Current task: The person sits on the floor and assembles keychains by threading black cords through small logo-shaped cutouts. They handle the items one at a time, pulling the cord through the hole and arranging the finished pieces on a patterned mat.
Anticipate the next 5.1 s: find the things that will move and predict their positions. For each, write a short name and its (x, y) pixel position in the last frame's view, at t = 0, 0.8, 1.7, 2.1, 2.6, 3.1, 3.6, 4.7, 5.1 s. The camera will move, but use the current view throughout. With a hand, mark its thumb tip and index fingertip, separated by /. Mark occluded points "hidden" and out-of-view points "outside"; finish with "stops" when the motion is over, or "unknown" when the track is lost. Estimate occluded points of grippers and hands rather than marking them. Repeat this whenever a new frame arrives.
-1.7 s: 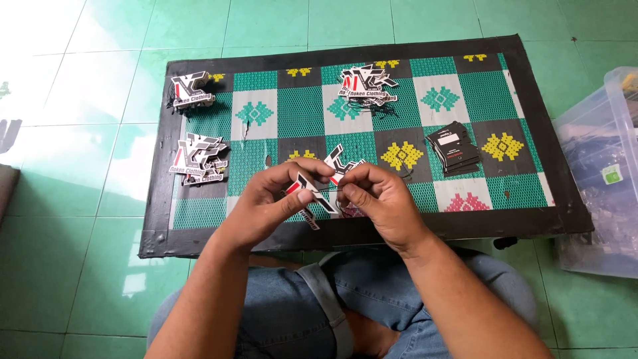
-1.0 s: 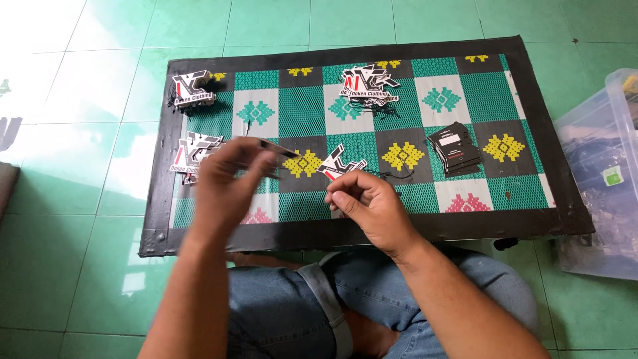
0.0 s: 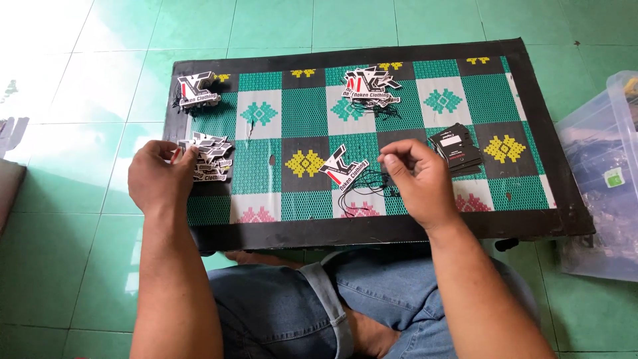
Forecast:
thin black cord: hidden hidden hidden (355, 175) (377, 171) (352, 172) (348, 174) stops
left hand: (193, 152)/(174, 150) (308, 179)/(307, 165) (325, 172)/(317, 167) (332, 181)/(319, 168) (332, 182)/(326, 170) (331, 170)/(327, 162) (341, 179)/(338, 171) (348, 183)/(348, 177) (345, 182)/(347, 169)
right hand: (387, 157)/(381, 152) (356, 209)/(353, 206) (345, 207)/(352, 211) (363, 177)/(358, 167) (397, 154)/(393, 146) (359, 174)/(365, 167) (354, 173)/(360, 172) (353, 176)/(359, 174) (349, 179)/(356, 176)

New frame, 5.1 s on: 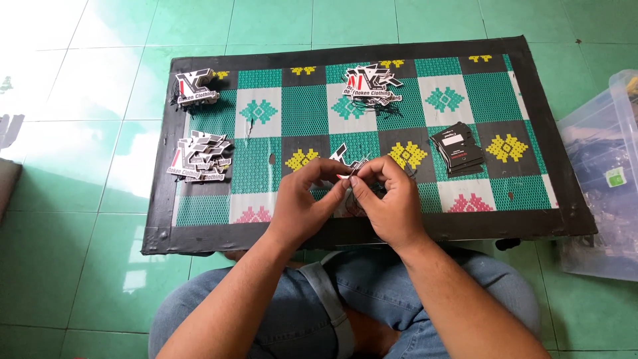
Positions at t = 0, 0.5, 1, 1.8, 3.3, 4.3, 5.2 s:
logo-shaped cutout tag: (353, 174) (354, 173) (351, 173) (342, 184) (354, 189) (355, 189) (342, 202)
thin black cord: (350, 177) (351, 177) (348, 174) (317, 167) (350, 186) (352, 183) (324, 178)
left hand: (347, 182)/(349, 169) (347, 183)/(347, 173) (344, 178)/(341, 168) (288, 147)/(275, 138) (343, 189)/(345, 179) (342, 185)/(350, 173) (307, 161)/(290, 136)
right hand: (351, 178)/(357, 175) (350, 181)/(358, 178) (350, 181)/(358, 174) (347, 186)/(351, 180) (350, 187)/(357, 174) (351, 192)/(350, 179) (335, 196)/(335, 200)

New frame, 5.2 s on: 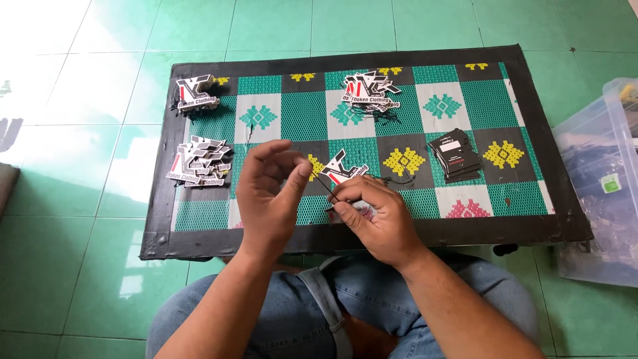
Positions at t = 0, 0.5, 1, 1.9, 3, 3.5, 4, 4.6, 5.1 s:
logo-shaped cutout tag: (341, 207) (336, 207) (360, 186) (372, 181) (366, 183) (370, 180) (370, 180) (365, 182) (268, 136)
thin black cord: (323, 183) (329, 187) (372, 174) (384, 162) (380, 166) (384, 163) (385, 161) (380, 165) (374, 169)
left hand: (306, 167)/(289, 142) (309, 164)/(299, 151) (349, 190)/(344, 178) (369, 201)/(376, 201) (365, 203)/(366, 189) (362, 204)/(362, 195) (364, 205)/(365, 197) (358, 198)/(359, 196) (265, 151)/(270, 158)
right hand: (334, 202)/(334, 206) (339, 203)/(335, 203) (378, 180)/(373, 178) (388, 165)/(386, 164) (382, 168)/(381, 167) (386, 164)/(383, 164) (386, 163)/(383, 162) (381, 166)/(381, 166) (382, 165)/(377, 161)

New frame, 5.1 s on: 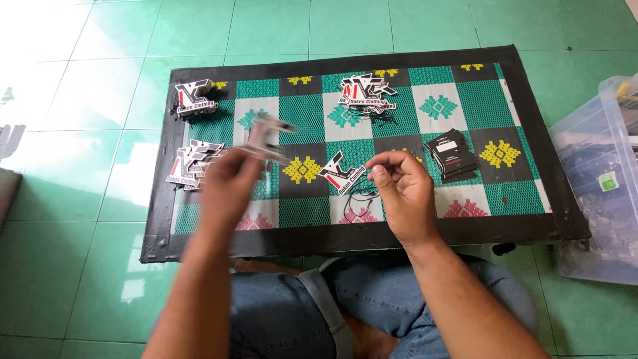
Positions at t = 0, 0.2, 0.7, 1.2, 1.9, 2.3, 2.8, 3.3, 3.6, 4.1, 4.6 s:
logo-shaped cutout tag: (265, 139) (183, 135) (183, 155) (187, 167) (196, 160) (198, 156) (199, 159) (200, 157) (200, 157) stops
pile of logo cutouts: (197, 166) (197, 166) (197, 166) (197, 166) (205, 163) (208, 160) stops
left hand: (262, 153)/(267, 160) (183, 149)/(183, 156) (178, 169)/(183, 176) (179, 183)/(177, 192) (217, 170)/(179, 152) (217, 166)/(181, 149) (212, 167)/(178, 152) (206, 163)/(178, 146) (213, 168)/(181, 145) (222, 160)/(186, 139) (223, 157)/(190, 134)

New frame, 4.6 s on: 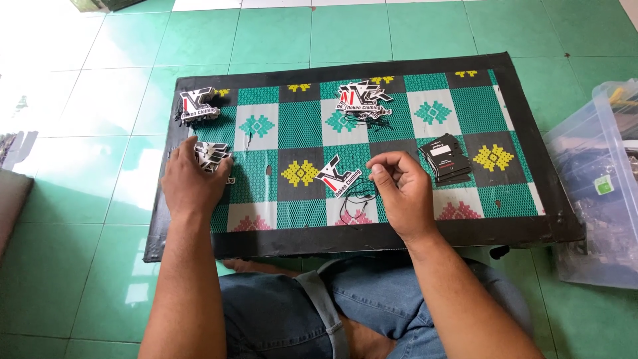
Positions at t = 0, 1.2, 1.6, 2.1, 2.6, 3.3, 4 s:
left hand: (225, 161)/(194, 139) (222, 188)/(203, 144) (210, 194)/(215, 145) (215, 191)/(208, 144) (208, 191)/(202, 145) (206, 187)/(205, 143) (206, 195)/(208, 146)

